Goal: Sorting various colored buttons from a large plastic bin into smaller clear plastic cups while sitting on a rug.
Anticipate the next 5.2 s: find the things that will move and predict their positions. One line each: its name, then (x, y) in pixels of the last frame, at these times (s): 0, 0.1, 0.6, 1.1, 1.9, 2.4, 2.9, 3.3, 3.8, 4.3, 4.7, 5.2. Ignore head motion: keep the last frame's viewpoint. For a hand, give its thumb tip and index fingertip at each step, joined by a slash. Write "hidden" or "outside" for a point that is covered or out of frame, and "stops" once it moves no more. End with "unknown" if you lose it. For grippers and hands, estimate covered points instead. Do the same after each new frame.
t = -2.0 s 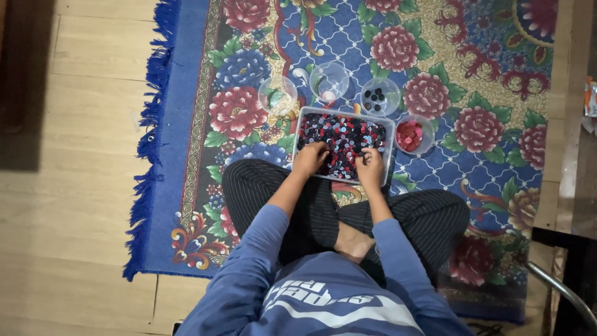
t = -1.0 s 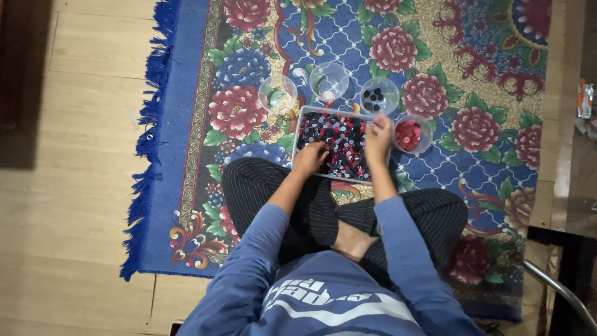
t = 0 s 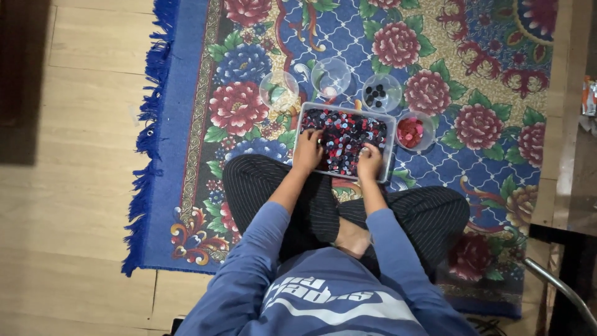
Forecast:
black button: hidden hidden hidden hidden hidden hidden hidden (365, 145) (377, 126) hidden hidden hidden
left hand: (320, 148)/(321, 132) (318, 147)/(319, 129) (325, 154)/(323, 136) (325, 155)/(325, 148) (326, 149)/(324, 146) (326, 144)/(325, 146) (330, 151)/(327, 148) (328, 153)/(325, 150) (328, 155)/(323, 151) (331, 157)/(327, 154) (333, 157)/(332, 148) (331, 159)/(326, 130)
right hand: (366, 153)/(363, 145) (375, 148)/(385, 139) (339, 146)/(336, 135) (351, 155)/(346, 150) (354, 153)/(351, 148) (354, 151)/(352, 146) (357, 152)/(358, 145) (365, 145)/(367, 143) (373, 128)/(376, 120) (334, 159)/(331, 152) (337, 156)/(339, 152) (343, 156)/(345, 154)

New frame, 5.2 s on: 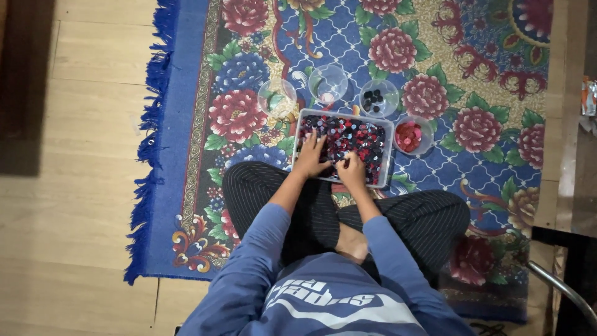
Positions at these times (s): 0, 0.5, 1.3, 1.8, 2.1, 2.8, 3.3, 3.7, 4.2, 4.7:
black button: (343, 160) (347, 158) (362, 157) (362, 148) (374, 123) hidden hidden hidden hidden hidden
left hand: (330, 164)/(325, 135) (336, 175)/(335, 173) (323, 155)/(324, 144) (322, 154)/(320, 144) (322, 154)/(319, 145) (322, 157)/(320, 146) (322, 156)/(319, 147) (321, 157)/(319, 149) (320, 155)/(319, 149) (320, 152)/(320, 147)
right hand: (343, 161)/(345, 158) (344, 158)/(343, 159) (358, 157)/(361, 156) (365, 142)/(365, 144) (380, 120)/(381, 117) (349, 158)/(351, 148) (356, 158)/(350, 151) (341, 164)/(341, 154) (342, 160)/(344, 155) (342, 157)/(340, 151)

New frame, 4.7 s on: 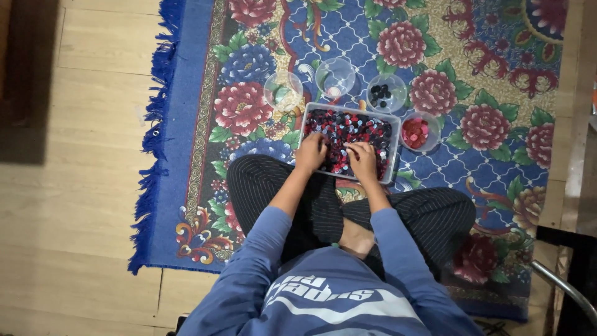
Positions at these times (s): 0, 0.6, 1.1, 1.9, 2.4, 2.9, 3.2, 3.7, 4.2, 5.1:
black button: hidden (348, 157) (343, 159) (373, 140) (385, 111) hidden hidden hidden hidden hidden
left hand: (324, 146)/(324, 140) (334, 166)/(331, 166) (337, 168)/(335, 168) (317, 137)/(320, 126) (327, 152)/(324, 125) (335, 161)/(326, 136) (336, 166)/(325, 135) (339, 155)/(328, 134) (328, 138)/(326, 125) (326, 144)/(326, 133)
right hand: (347, 151)/(345, 145) (344, 159)/(350, 157) (341, 164)/(344, 160) (372, 140)/(377, 140) (381, 113)/(389, 107) (356, 169)/(370, 148) (357, 168)/(371, 145) (341, 147)/(358, 139) (363, 140)/(364, 130) (349, 156)/(351, 149)

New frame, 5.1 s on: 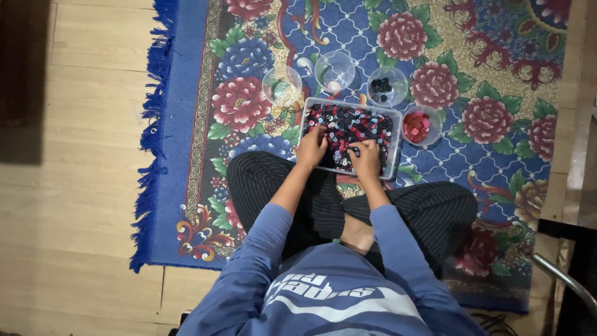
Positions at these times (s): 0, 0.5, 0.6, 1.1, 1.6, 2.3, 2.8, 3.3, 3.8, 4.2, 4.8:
black button: (353, 148) (360, 145) (360, 145) (359, 145) (357, 146) (388, 104) hidden hidden hidden hidden hidden
black button: hidden hidden hidden hidden hidden hidden hidden hidden hidden (346, 153) (366, 143)
left hand: (325, 141)/(325, 130) (320, 136)/(320, 127) (326, 136)/(327, 130) (340, 162)/(342, 151) (335, 161)/(337, 156) (339, 157)/(333, 153) (336, 157)/(336, 152) (339, 155)/(338, 152) (337, 158)/(336, 148) (335, 157)/(335, 146) (330, 160)/(331, 146)
right hand: (349, 153)/(351, 147) (356, 149)/(358, 141) (357, 149)/(358, 141) (357, 149)/(358, 144) (355, 149)/(356, 142) (380, 112)/(397, 100) (341, 159)/(341, 151) (347, 156)/(348, 151) (344, 160)/(344, 154) (346, 158)/(348, 152) (364, 143)/(365, 143)

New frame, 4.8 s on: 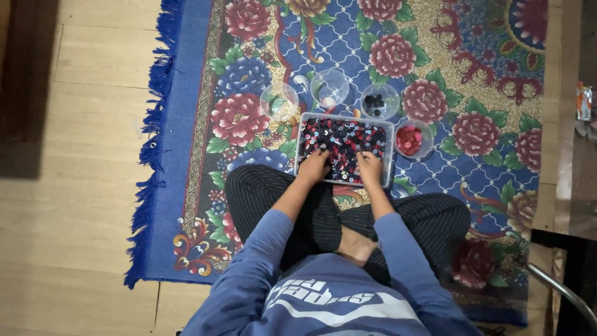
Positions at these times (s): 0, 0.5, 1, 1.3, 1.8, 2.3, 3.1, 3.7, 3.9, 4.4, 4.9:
black button: (361, 154) (373, 123) hidden hidden hidden hidden hidden hidden hidden hidden hidden
black button: hidden hidden hidden hidden hidden hidden hidden hidden hidden (353, 150) (377, 127)
left hand: (327, 170)/(328, 157) (327, 164)/(327, 157) (323, 154)/(322, 148) (323, 159)/(322, 151) (320, 156)/(318, 139) (322, 164)/(325, 145) (322, 161)/(327, 149) (325, 160)/(322, 156) (330, 163)/(327, 158) (331, 163)/(329, 161) (328, 153)/(325, 137)
right hand: (359, 153)/(359, 154) (374, 121)/(374, 120) (332, 167)/(328, 158) (351, 166)/(343, 160) (364, 164)/(363, 153) (361, 162)/(360, 151) (333, 168)/(335, 165) (346, 156)/(345, 152) (349, 154)/(347, 147) (353, 150)/(352, 147) (374, 132)/(384, 121)

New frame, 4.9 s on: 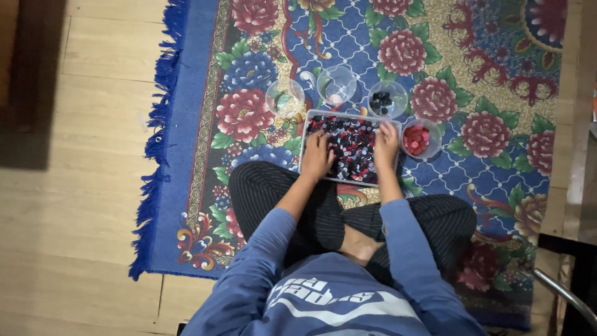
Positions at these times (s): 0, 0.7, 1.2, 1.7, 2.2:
left hand: (331, 151)/(328, 135) (336, 173)/(337, 152) (327, 160)/(325, 149) (328, 153)/(330, 138) (329, 161)/(333, 145)
right hand: (379, 130)/(390, 119) (338, 170)/(336, 142) (347, 164)/(346, 152) (360, 155)/(365, 141) (340, 169)/(338, 170)

